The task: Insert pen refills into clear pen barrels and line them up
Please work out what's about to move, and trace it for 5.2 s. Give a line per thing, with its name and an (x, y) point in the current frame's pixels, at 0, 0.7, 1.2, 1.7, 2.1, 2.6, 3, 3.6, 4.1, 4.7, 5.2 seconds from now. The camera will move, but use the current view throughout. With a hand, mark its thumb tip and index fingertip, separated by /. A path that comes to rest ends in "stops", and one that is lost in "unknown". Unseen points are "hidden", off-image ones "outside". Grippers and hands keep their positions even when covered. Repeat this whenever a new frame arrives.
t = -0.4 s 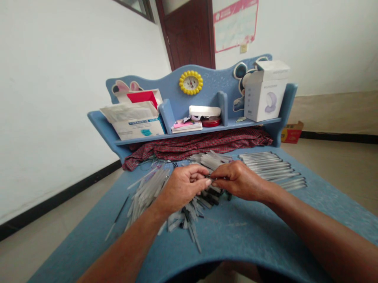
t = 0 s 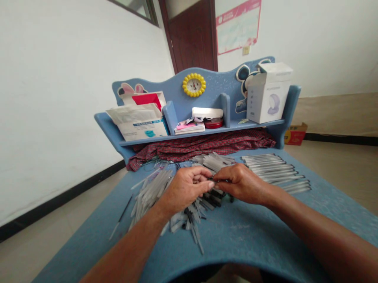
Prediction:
clear pen barrel with black end: (217, 179) (216, 183) (218, 185) (217, 188) (231, 186) (229, 186) (218, 178) (214, 176) (214, 168) stops
small translucent pen cap: hidden hidden hidden hidden hidden hidden hidden (177, 194) (188, 190) (194, 185) (197, 183)
left hand: (214, 184)/(214, 181) (211, 183)/(206, 196) (213, 185)/(209, 192) (212, 189)/(210, 192) (179, 222)/(175, 225) (174, 222)/(170, 229) (163, 209)/(163, 219) (175, 199)/(176, 198) (188, 193)/(188, 192) (196, 187)/(193, 188) (197, 185)/(193, 188)
right hand: (216, 184)/(220, 193) (216, 189)/(217, 196) (215, 190)/(217, 198) (215, 192)/(218, 200) (220, 171)/(224, 174) (219, 168)/(225, 168) (222, 162)/(227, 164) (222, 164)/(224, 163) (226, 158)/(228, 156) (223, 161)/(225, 161) (222, 161)/(224, 164)

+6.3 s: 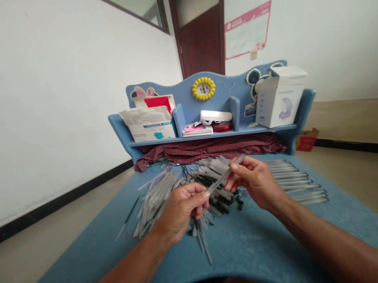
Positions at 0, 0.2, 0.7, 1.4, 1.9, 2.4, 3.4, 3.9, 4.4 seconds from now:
clear pen barrel with black end: (226, 175) (225, 175) (274, 175) (304, 197) (312, 229) (316, 227) (298, 208) (300, 208) hidden
small translucent pen cap: (211, 189) (209, 189) (257, 193) hidden hidden hidden hidden hidden hidden
left hand: (210, 194)/(208, 199) (210, 193)/(209, 198) (208, 197)/(208, 202) (193, 199)/(189, 207) (186, 237)/(186, 237) (185, 236)/(183, 239) (184, 234)/(182, 237) (185, 229)/(181, 234) (186, 223)/(182, 227)
right hand: (230, 166)/(232, 170) (231, 166)/(232, 166) (285, 165)/(285, 161) (309, 183)/(310, 185) (284, 191)/(286, 194) (325, 229)/(319, 225) (302, 212)/(290, 200) (301, 209)/(287, 200) (267, 210)/(259, 206)

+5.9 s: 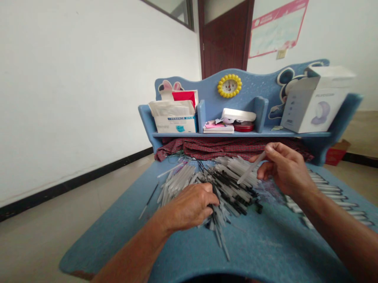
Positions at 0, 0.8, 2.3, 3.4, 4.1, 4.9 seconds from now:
clear pen barrel: (252, 167) (239, 178) hidden hidden hidden (223, 190)
left hand: (210, 211)/(213, 215) (193, 165)/(191, 161) (192, 164)/(191, 163) (213, 196)/(212, 203) (204, 232)/(207, 229) (216, 195)/(212, 191)
right hand: (265, 147)/(267, 152) (234, 182)/(235, 181) (231, 189)/(233, 193) (233, 186)/(231, 183) (234, 187)/(231, 184) (230, 194)/(228, 194)

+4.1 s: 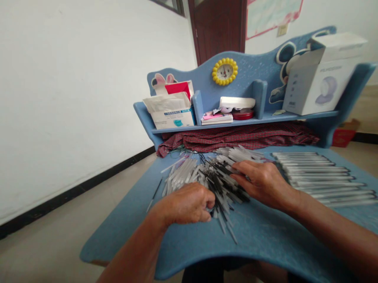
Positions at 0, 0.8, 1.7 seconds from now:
left hand: (207, 220)/(210, 217) (216, 185)/(212, 182) (219, 185)/(222, 182)
right hand: (234, 176)/(231, 173) (230, 183)/(229, 183) (228, 186)/(227, 187)

